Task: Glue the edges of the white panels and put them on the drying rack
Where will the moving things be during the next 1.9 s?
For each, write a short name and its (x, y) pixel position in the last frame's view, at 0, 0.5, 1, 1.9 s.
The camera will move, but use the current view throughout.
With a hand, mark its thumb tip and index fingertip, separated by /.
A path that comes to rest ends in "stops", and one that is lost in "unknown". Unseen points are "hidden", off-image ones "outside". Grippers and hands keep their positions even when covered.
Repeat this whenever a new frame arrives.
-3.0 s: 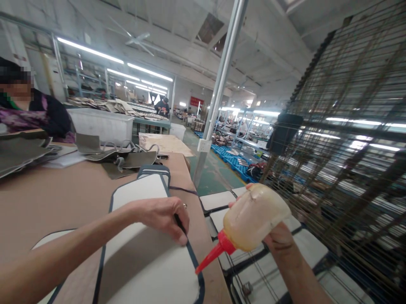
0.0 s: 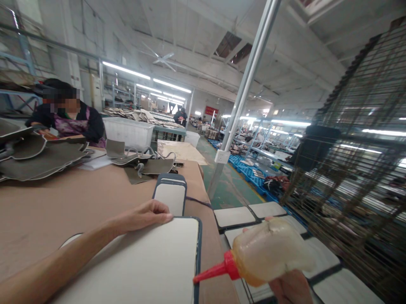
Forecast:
glue squeeze bottle with red nozzle: hidden (267, 255) (265, 246) (248, 216)
white panel with dark blue border: (136, 270) (131, 268) (145, 256) (164, 238)

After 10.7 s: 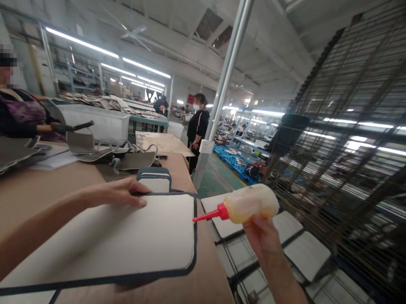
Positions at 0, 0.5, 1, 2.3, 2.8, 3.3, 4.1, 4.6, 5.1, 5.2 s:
glue squeeze bottle with red nozzle: (249, 204) (248, 210) (246, 217) (250, 226) (250, 225) (245, 221) (240, 221) (235, 222) (233, 227) (232, 228)
white panel with dark blue border: hidden hidden (95, 256) (94, 250) (118, 246) (129, 245) (137, 243) (138, 246) (142, 246) (143, 246)
right hand: (254, 210)/(256, 190) (255, 218)/(253, 195) (253, 226)/(248, 196) (251, 237)/(253, 206) (251, 233)/(265, 210) (246, 231)/(262, 209) (241, 229)/(256, 209) (237, 231)/(250, 210) (234, 235)/(249, 212) (233, 238)/(246, 215)

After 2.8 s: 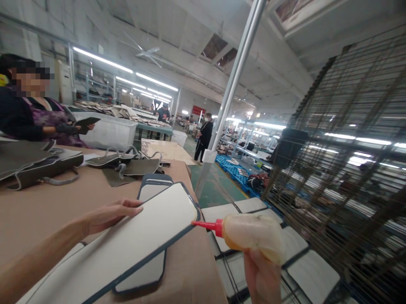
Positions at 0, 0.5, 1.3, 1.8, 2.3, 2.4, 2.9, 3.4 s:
glue squeeze bottle with red nozzle: (250, 234) (246, 230) (241, 230) (236, 230) (234, 234) (233, 236) (229, 241) (226, 246)
white panel with dark blue border: (124, 247) (134, 247) (142, 246) (142, 248) (146, 250) (146, 249) (149, 245) (149, 237)
left hand: (145, 210)/(150, 210) (151, 211)/(157, 213) (158, 207)/(160, 211) (160, 203)/(161, 208) (164, 199)/(164, 206) (164, 199)/(163, 206) (162, 198)/(160, 206) (161, 197)/(156, 203)
right hand: (251, 241)/(265, 220) (246, 239)/(262, 219) (242, 237)/(257, 218) (237, 238)/(250, 219) (235, 242)/(249, 220) (234, 245)/(246, 223) (229, 250)/(242, 225) (223, 257)/(237, 225)

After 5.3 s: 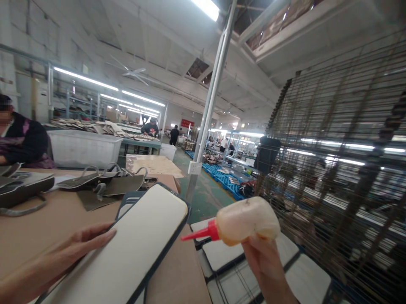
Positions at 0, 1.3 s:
glue squeeze bottle with red nozzle: (245, 221) (194, 217)
left hand: (121, 228)/(127, 229) (129, 220)/(130, 217)
right hand: (252, 232)/(253, 210) (191, 228)/(204, 213)

